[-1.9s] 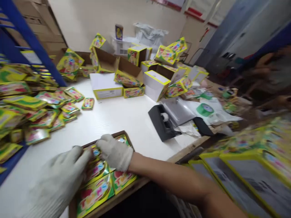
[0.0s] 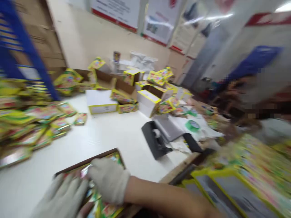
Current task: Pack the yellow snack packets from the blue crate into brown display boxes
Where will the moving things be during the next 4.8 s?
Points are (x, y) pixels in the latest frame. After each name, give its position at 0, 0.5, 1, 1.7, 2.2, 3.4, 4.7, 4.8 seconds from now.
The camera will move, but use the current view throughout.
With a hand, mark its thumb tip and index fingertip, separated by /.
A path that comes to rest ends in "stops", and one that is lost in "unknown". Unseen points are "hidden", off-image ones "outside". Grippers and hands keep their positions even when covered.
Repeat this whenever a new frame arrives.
brown display box: (93, 185) (94, 201) stops
yellow snack packet: (84, 174) (66, 184) (65, 187) stops
yellow snack packet: hidden hidden hidden outside (74, 200) outside stops
yellow snack packet: hidden hidden hidden outside outside (71, 210) (61, 216) (61, 216)
yellow snack packet: hidden hidden hidden hidden outside outside (2, 195) (19, 192)
left hand: (93, 196)/(101, 179) (64, 203)/(64, 206) (54, 148)/(55, 140) (10, 211)/outside outside/(30, 213) outside (17, 200)/(2, 191) (27, 199)/(17, 188)

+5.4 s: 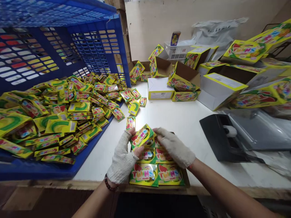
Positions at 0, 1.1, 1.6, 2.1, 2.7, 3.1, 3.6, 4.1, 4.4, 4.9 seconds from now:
brown display box: (158, 162) (158, 162) (158, 162) (158, 162) (158, 162) (158, 162) (158, 162) (159, 156) (164, 152) (171, 143)
yellow snack packet: (142, 137) (165, 172) (170, 173) stops
yellow snack packet: (131, 122) (131, 120) (161, 149) (162, 154) (167, 154) stops
yellow snack packet: (118, 114) (118, 114) (118, 114) (119, 117) (162, 132) (161, 140) (160, 139) (170, 135) (169, 136) (171, 137)
left hand: (143, 148)/(135, 130) (134, 125)/(130, 119) (154, 148)/(156, 129) (116, 114)/(121, 113) (156, 136)/(162, 136) (147, 134)/(148, 136) (155, 142)/(153, 145) (167, 142)/(176, 137) (166, 142)/(172, 139) (159, 138)/(171, 137)
right hand: (156, 138)/(149, 131) (161, 166)/(162, 169) (166, 143)/(162, 144) (163, 150)/(162, 147) (162, 134)/(157, 128) (160, 134)/(159, 136) (159, 131)/(154, 126) (168, 121)/(163, 124) (170, 120)/(165, 124) (175, 120)/(167, 124)

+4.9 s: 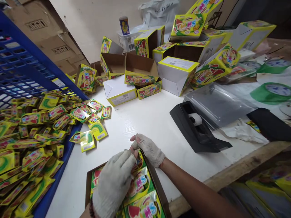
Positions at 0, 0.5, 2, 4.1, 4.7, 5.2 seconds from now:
brown display box: (125, 191) (125, 199) (125, 201) (132, 188) outside outside
yellow snack packet: (138, 160) (137, 160) (133, 165) (117, 182) stops
yellow snack packet: (87, 140) (87, 140) (87, 140) (81, 145) outside outside
left hand: (123, 170)/(137, 160) (125, 175)/(138, 162) (137, 174)/(142, 164) (85, 148)/(79, 144) outside/(82, 206) (55, 204)/(67, 192)
right hand: (136, 136)/(132, 141) (136, 137)/(132, 142) (136, 151)/(133, 155) (133, 160)/(131, 154) outside/(70, 197) outside/(87, 210)

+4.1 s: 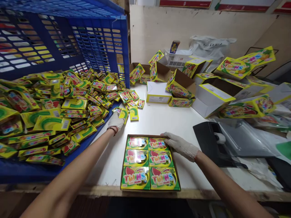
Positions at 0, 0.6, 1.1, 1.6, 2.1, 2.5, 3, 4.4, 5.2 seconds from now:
yellow snack packet: (123, 115) (143, 149) (144, 165) (129, 178) (133, 177) stops
yellow snack packet: (116, 110) (116, 110) (116, 110) (121, 113) (138, 148) (133, 156) stops
yellow snack packet: hidden hidden hidden hidden hidden (89, 130) (114, 134) (137, 140) (137, 140)
yellow snack packet: hidden hidden hidden hidden hidden hidden hidden (118, 113) (158, 180)
left hand: (126, 118)/(122, 114) (142, 154)/(143, 142) (118, 137)/(119, 136) (127, 119)/(123, 110) (128, 146)/(134, 120) (93, 135)/(89, 128) (114, 135)/(115, 127) (111, 119)/(115, 115) (118, 138)/(117, 128)
right hand: (165, 140)/(161, 137) (152, 137)/(140, 133) (139, 155)/(136, 150) (130, 172)/(127, 167) (142, 148)/(132, 139) (135, 159)/(129, 155) (136, 144)/(134, 131) (143, 132)/(140, 121) (163, 169)/(157, 169)

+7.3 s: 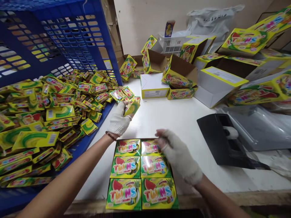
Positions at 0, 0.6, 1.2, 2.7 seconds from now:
brown display box: (142, 174) (142, 174) (142, 174) (140, 167)
yellow snack packet: hidden (157, 121) (150, 146) (146, 146)
right hand: (159, 139)/(155, 132) (174, 123)/(166, 117) (145, 140)/(142, 140) (143, 147)/(143, 137)

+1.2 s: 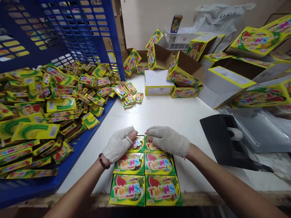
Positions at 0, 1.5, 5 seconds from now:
brown display box: (145, 171) (145, 176) (208, 143)
left hand: (137, 132)/(134, 141) (141, 171)/(135, 146) unknown
right hand: (149, 137)/(145, 137) (147, 144)/(146, 134) unknown

